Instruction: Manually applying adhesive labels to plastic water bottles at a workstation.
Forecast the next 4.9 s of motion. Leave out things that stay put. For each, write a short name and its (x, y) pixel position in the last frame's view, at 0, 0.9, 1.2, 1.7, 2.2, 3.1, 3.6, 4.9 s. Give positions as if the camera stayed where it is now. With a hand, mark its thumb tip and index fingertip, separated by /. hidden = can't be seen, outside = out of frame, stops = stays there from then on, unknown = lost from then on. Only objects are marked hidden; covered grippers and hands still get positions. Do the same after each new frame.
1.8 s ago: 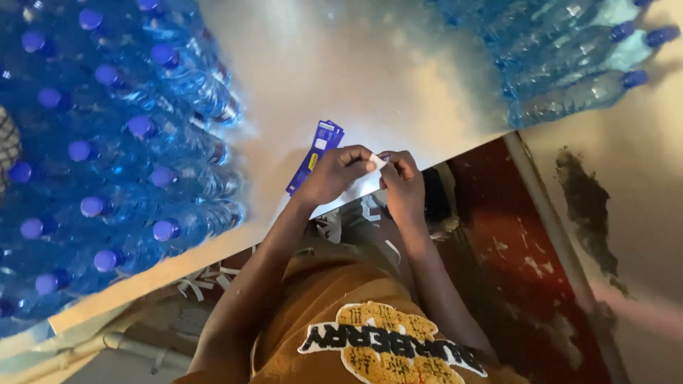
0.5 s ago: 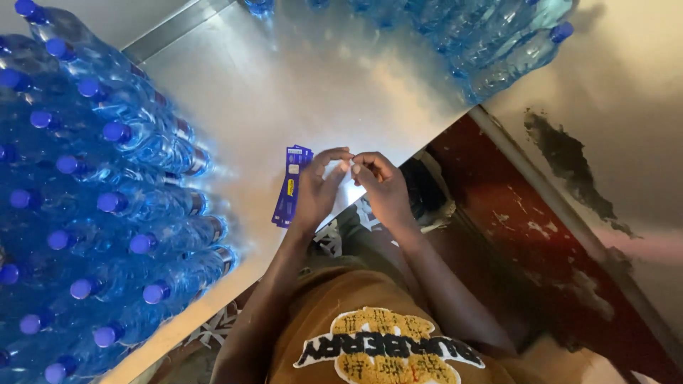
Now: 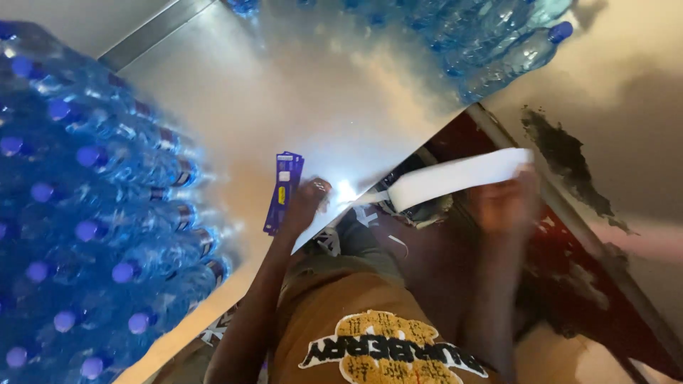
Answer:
clear water bottle with blue cap: (514, 64) (516, 64) (492, 84) (345, 146) (348, 148) (348, 148) (341, 147) (336, 129)
purple adhesive label: (459, 176) (607, 186) (601, 170) (378, 114) (344, 174) (345, 175) (338, 177) (331, 167)
left hand: (314, 176)/(315, 183) (511, 97)/(492, 59) (490, 105)/(478, 71) (370, 143)/(337, 135) (331, 153)/(313, 171) (332, 159)/(327, 165) (326, 161)/(322, 170) (303, 152)/(314, 169)
right hand: (513, 168)/(513, 172) (629, 218)/(608, 196) (606, 204)/(601, 190) (402, 151)/(403, 140) (363, 176)/(371, 163) (375, 177)/(380, 173) (354, 166)/(354, 165) (355, 105)/(314, 107)

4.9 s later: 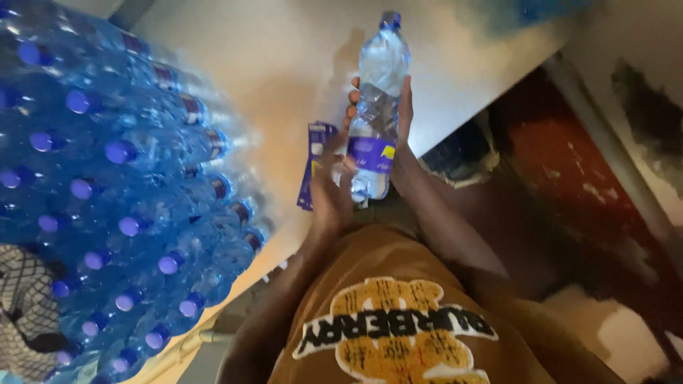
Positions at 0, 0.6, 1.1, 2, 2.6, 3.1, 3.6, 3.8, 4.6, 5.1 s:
clear water bottle with blue cap: (379, 107) (227, 156) (205, 178) stops
purple adhesive label: (371, 154) (236, 189) hidden hidden hidden hidden hidden hidden hidden hidden
purple adhesive label: hidden hidden hidden (315, 164) (332, 159) (342, 158) (350, 173) (355, 166) (357, 163) (509, 121)
left hand: (342, 156)/(353, 165) (232, 199)/(260, 181) (238, 209)/(233, 197) (310, 129)/(310, 125) (327, 131)/(332, 128) (339, 137)/(342, 135) (342, 153)/(338, 150) (347, 149)/(347, 151) (351, 137)/(349, 129) (330, 130)/(336, 129)
right hand: (404, 77)/(354, 83) (224, 185)/(223, 126) (236, 189)/(221, 149) (336, 123)/(330, 125) (357, 129)/(355, 112) (352, 143)/(348, 139) (373, 160)/(376, 137) (370, 160)/(375, 138) (371, 149)/(370, 135) (577, 127)/(568, 121)

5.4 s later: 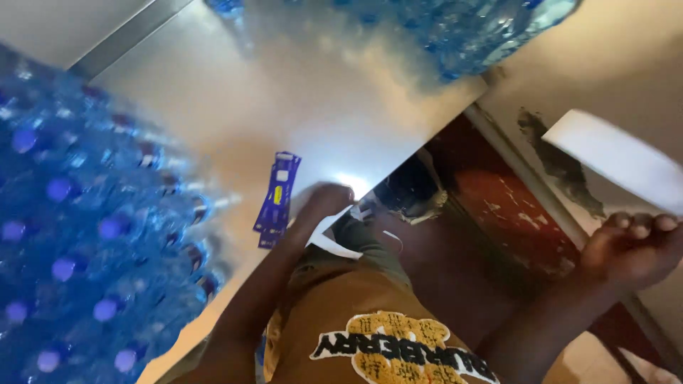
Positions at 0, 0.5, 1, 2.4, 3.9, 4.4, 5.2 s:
clear water bottle with blue cap: hidden outside (335, 143) (347, 140) (340, 139) (342, 133) (182, 257)
purple adhesive label: (617, 158) (628, 144) (379, 133) (340, 177) (336, 171) (336, 178) hidden
left hand: (342, 203)/(336, 212) outside (343, 115)/(338, 116) (319, 171)/(312, 169) (332, 160)/(321, 166) (302, 169)/(304, 166) (202, 265)/(225, 250)
right hand: (675, 220)/(669, 229) (667, 234)/(632, 213) (425, 151)/(446, 137) (369, 173)/(381, 162) (335, 132)/(345, 136) (369, 118)/(322, 121) (184, 279)/(170, 231)

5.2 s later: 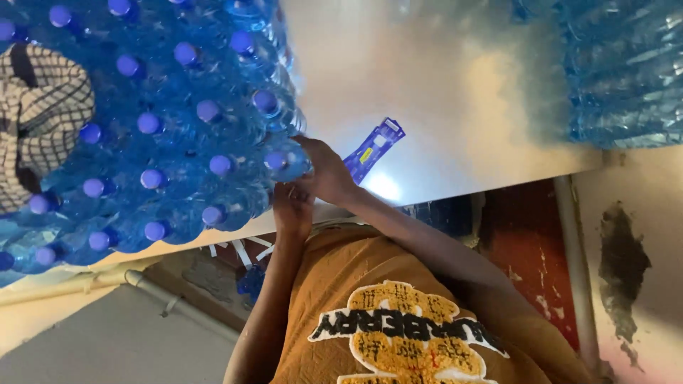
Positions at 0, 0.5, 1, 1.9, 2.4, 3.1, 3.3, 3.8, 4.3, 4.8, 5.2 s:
clear water bottle with blue cap: hidden hidden hidden (651, 122) (651, 122) (651, 122) (651, 122) (651, 122) (633, 126) (479, 131) (473, 136)
purple adhesive label: hidden (361, 157) (381, 161) (428, 175) (382, 130) (425, 203) (510, 210) outside outside (449, 140) (445, 165)
left hand: (277, 177)/(295, 177) (328, 183)/(329, 185) (416, 136)/(421, 132) (431, 165)/(432, 164) (372, 98)/(370, 97) (451, 185)/(444, 170) (432, 164)/(426, 169) (525, 185)/(527, 158) (611, 150)/(621, 100) (478, 169)/(458, 145) (445, 154)/(431, 159)
right hand: (278, 180)/(289, 133) (387, 134)/(400, 127) (418, 146)/(416, 142) (439, 172)/(449, 166) (386, 234)/(389, 239) (444, 191)/(440, 184) (529, 231)/(538, 226) outside outside (474, 157)/(482, 151) (461, 184)/(471, 177)

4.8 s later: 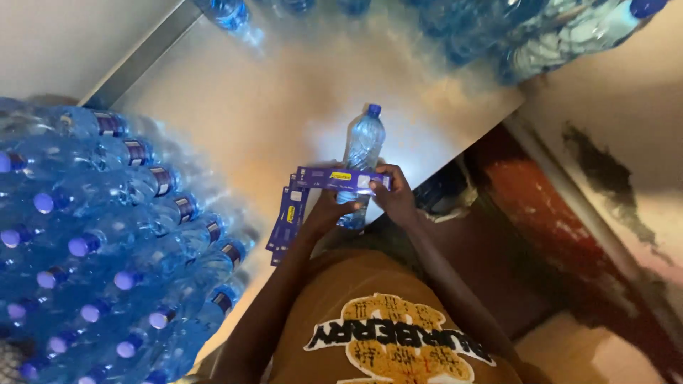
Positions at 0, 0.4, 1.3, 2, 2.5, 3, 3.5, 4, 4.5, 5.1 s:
clear water bottle with blue cap: (361, 160) (361, 163) (353, 161) (344, 154) (312, 131) (184, 135) (78, 112) (84, 101) stops
purple adhesive label: (341, 178) (349, 207) (341, 202) (341, 187) (318, 189) hidden hidden hidden hidden (132, 106)
purple adhesive label: hidden hidden hidden hidden hidden hidden hidden (274, 212) (268, 227) (290, 220)
left hand: (374, 200)/(355, 175) (341, 199)/(334, 206) (334, 189)/(334, 201) (330, 173)/(317, 179) (286, 197)/(279, 175) (248, 217)/(274, 202) (249, 216)/(263, 216) (251, 216)/(261, 213) (264, 173)/(268, 165) (297, 196)/(299, 198)
right hand: (372, 182)/(380, 169) (374, 212)/(384, 197) (362, 200)/(367, 187) (345, 127)/(340, 132) (341, 111)/(293, 120) (180, 162)/(192, 114) (63, 120)/(48, 80) (254, 166)/(263, 149) (295, 187)/(276, 185) (309, 182)/(305, 180)

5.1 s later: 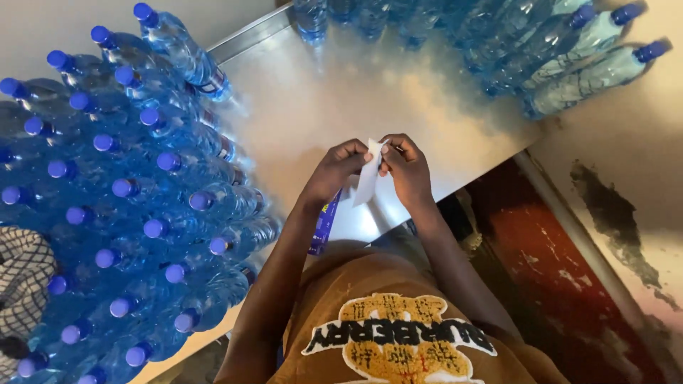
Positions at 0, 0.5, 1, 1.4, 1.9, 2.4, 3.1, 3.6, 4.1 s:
clear water bottle with blue cap: hidden hidden (378, 8) (378, 8) (378, 8) (380, 59) (389, 129) (389, 129) (383, 132)
purple adhesive label: (367, 174) (344, 128) (401, 143) (417, 145) outside (472, 82) (384, 152) (387, 154) (379, 160)
white backing paper strip: hidden (390, 179) (394, 227) stops
white backing paper strip: hidden hidden hidden (381, 135) (353, 178) stops
left hand: (374, 157)/(372, 162) (320, 112)/(325, 111) (387, 131)/(390, 122) (377, 125)/(378, 131) (387, 68)/(364, 45) (385, 75)/(360, 57) (374, 148)/(368, 154) (375, 148)/(369, 154) (363, 157)/(362, 166)
right hand: (383, 150)/(378, 149) (402, 177)/(407, 169) (413, 147)/(411, 138) (436, 154)/(431, 149) outside (513, 119)/(525, 118) (409, 160)/(415, 152) (411, 160)/(415, 156) (394, 164)/(401, 156)

